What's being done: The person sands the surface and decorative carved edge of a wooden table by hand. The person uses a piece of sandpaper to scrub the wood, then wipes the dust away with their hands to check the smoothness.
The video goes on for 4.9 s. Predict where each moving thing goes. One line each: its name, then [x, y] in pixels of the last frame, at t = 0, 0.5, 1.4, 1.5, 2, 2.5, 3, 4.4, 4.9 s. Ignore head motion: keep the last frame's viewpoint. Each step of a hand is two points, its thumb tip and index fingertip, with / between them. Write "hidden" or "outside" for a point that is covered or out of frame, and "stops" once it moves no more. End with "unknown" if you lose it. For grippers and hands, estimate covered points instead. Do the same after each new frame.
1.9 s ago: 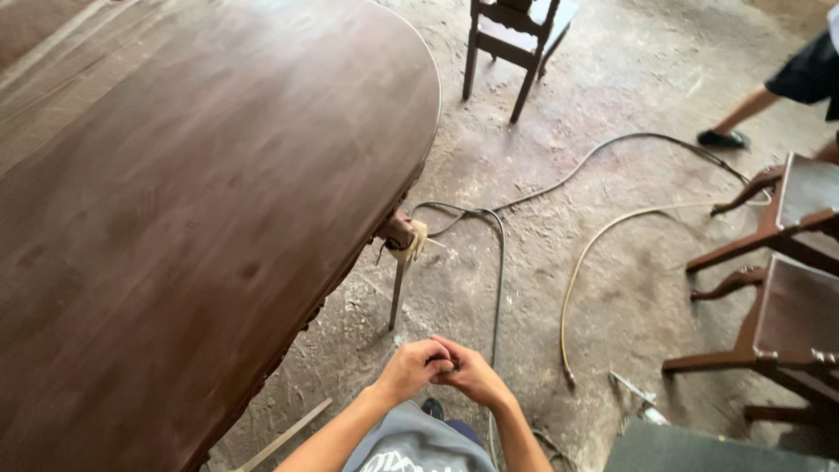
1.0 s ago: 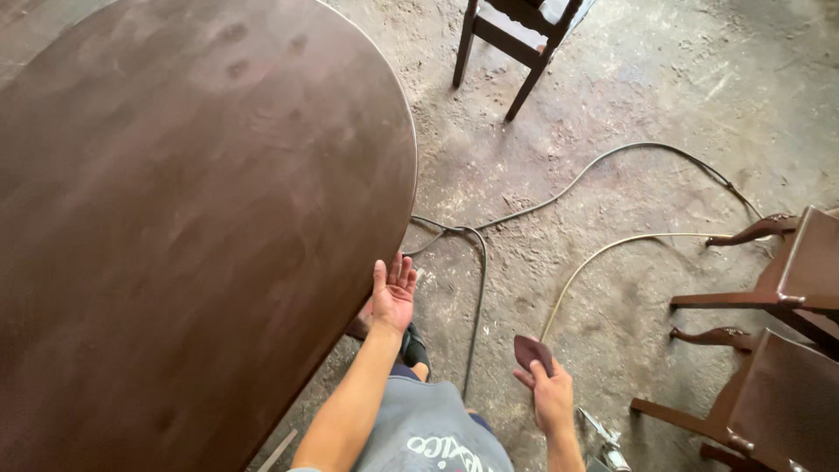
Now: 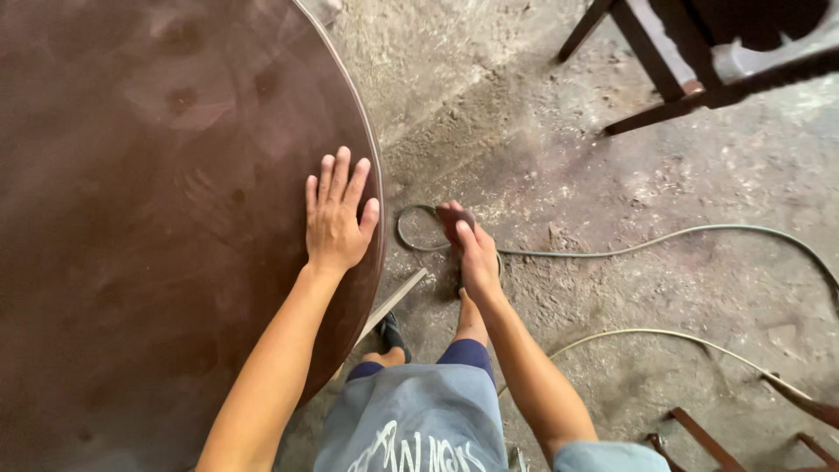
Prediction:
folded reddish-brown sandpaper: [455, 224] hidden hidden hidden hidden hidden hidden [469, 305] [424, 242]
left hand: [375, 207]/[365, 165] [363, 197]/[356, 160] [363, 195]/[357, 157] [363, 195]/[356, 157] [364, 194]/[355, 158] [367, 195]/[356, 157] [364, 184]/[354, 148] unknown
right hand: [461, 228]/[453, 210] [367, 145]/[363, 121] [346, 83]/[342, 59] [336, 92]/[334, 62] [369, 181]/[379, 147] [377, 176]/[381, 147] [367, 297]/[369, 276] [470, 309]/[465, 290] [422, 248]/[426, 225]

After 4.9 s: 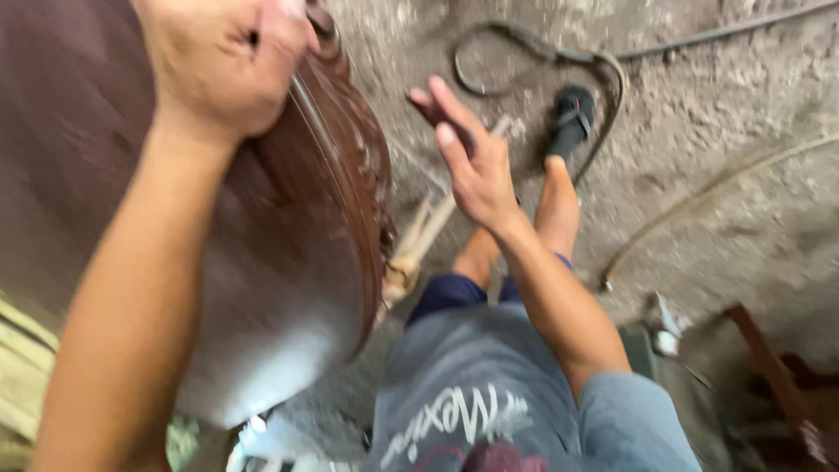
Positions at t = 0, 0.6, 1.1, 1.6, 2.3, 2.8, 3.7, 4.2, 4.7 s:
folded reddish-brown sandpaper: [443, 121] [494, 98] [381, 141] [385, 4] hidden hidden hidden hidden hidden
left hand: outside/[293, 30] [272, 2]/[278, 36] outside/[283, 37] outside/[284, 15] unknown
right hand: [443, 133]/[438, 86] [493, 105]/[489, 55] [376, 163]/[361, 122] [382, 43]/outside [357, 189]/[356, 147] [365, 313]/[368, 298] [354, 353]/[358, 350] [366, 325]/[376, 318] [313, 355]/[321, 351]

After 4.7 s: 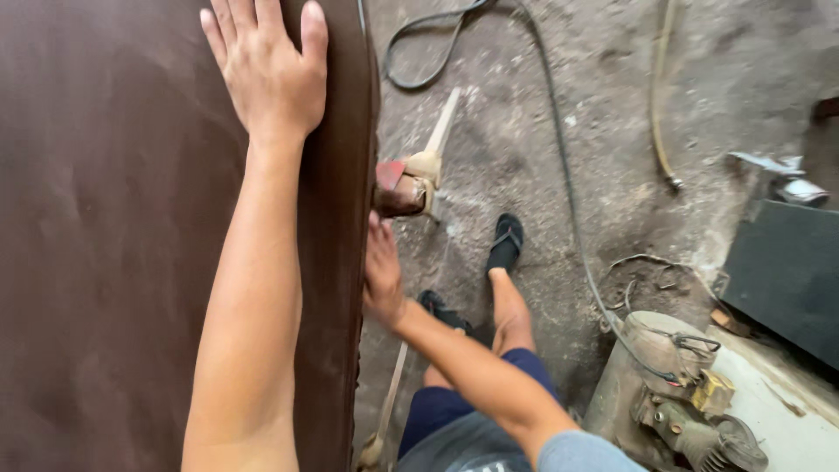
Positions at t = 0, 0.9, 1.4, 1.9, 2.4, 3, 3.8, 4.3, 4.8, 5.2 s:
folded reddish-brown sandpaper: hidden hidden hidden hidden hidden [402, 307] [399, 256] hidden hidden hidden
left hand: [313, 13]/outside [325, 169]/[281, 115] [321, 163]/[280, 112] [319, 163]/[281, 113] [318, 165]/[282, 122] [312, 161]/[277, 120] [313, 160]/[281, 118] [319, 163]/[288, 108] [329, 215]/[283, 167] [370, 294]/[337, 260]
right hand: [351, 262]/[354, 227] [346, 367]/[348, 336] [338, 381]/[341, 350] [375, 367]/[381, 341] [357, 324]/[362, 289] [392, 307]/[393, 279] [381, 274]/[388, 249] [455, 360]/[453, 336] [593, 338]/[597, 312] [603, 299]/[600, 271]

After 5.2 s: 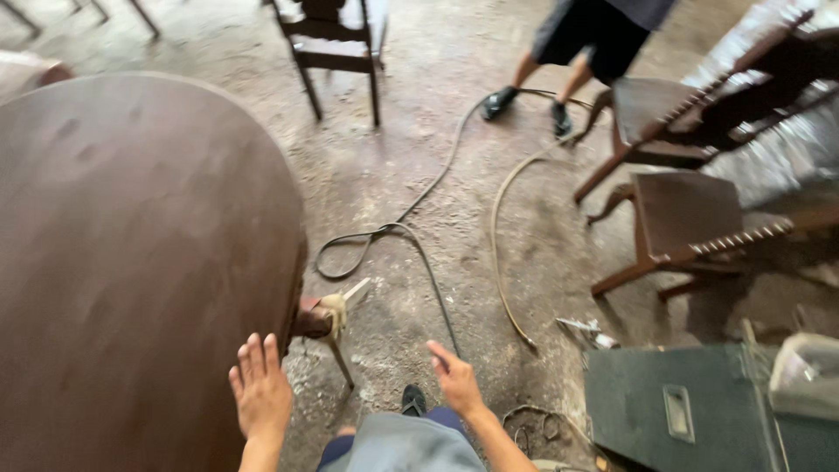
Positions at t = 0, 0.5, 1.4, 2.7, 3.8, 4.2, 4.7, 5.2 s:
folded reddish-brown sandpaper: hidden [455, 353] [408, 210] [276, 251] outside outside outside outside
left hand: [284, 370]/[266, 337] [296, 339]/[267, 314] [315, 211]/[302, 183] [331, 334]/[315, 365] outside outside outside outside
right hand: [433, 358]/[430, 343] [451, 354]/[447, 339] [406, 213]/[400, 204] [282, 261]/[261, 266] outside outside outside outside

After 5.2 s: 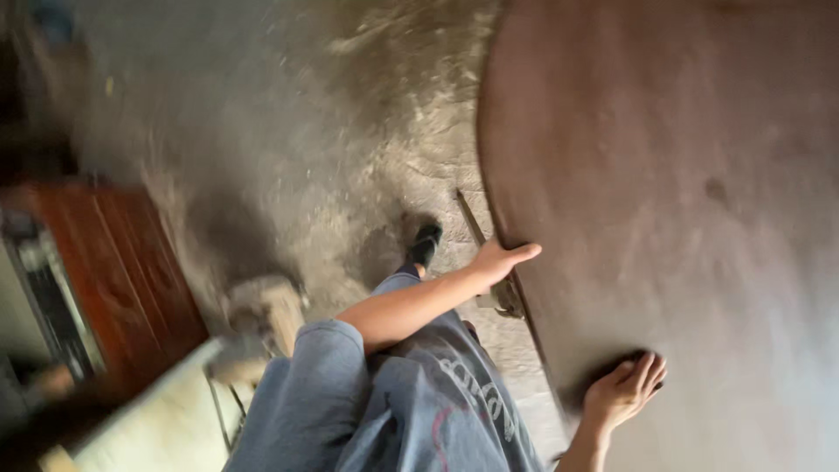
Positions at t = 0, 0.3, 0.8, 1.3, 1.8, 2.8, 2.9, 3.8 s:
folded reddish-brown sandpaper: [634, 367] [585, 398] [380, 395] [375, 403] [401, 260] [469, 362] hidden hidden
left hand: [535, 250]/[520, 231] [502, 273]/[495, 265] [482, 175]/[480, 180] [497, 175]/[495, 188] [425, 192]/[425, 201] [551, 371]/[582, 397] [564, 377]/[598, 402] [563, 389]/[596, 402]
right hand: [632, 365]/[651, 355] [583, 399]/[602, 394] [386, 400]/[384, 389] [375, 403]/[388, 404] [390, 274]/[412, 262] [461, 356]/[477, 362] [505, 380]/[517, 394] [532, 333]/[540, 345]

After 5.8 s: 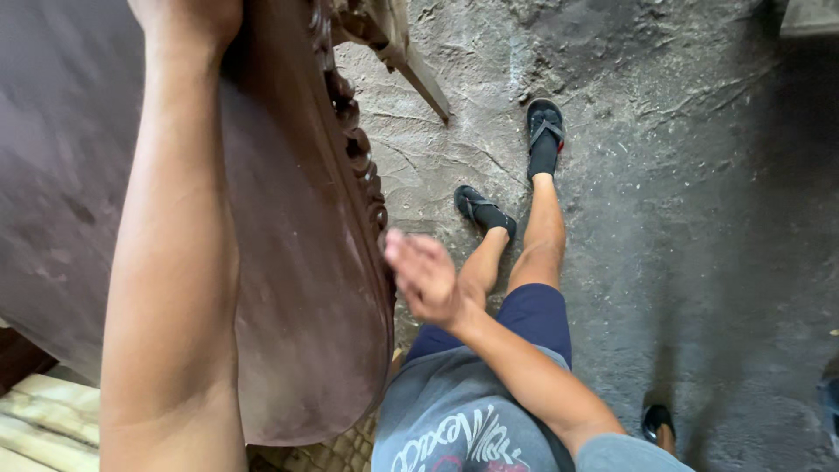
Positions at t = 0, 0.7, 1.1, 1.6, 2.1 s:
right hand: [396, 269]/[384, 247] [356, 106]/[349, 56] outside outside outside

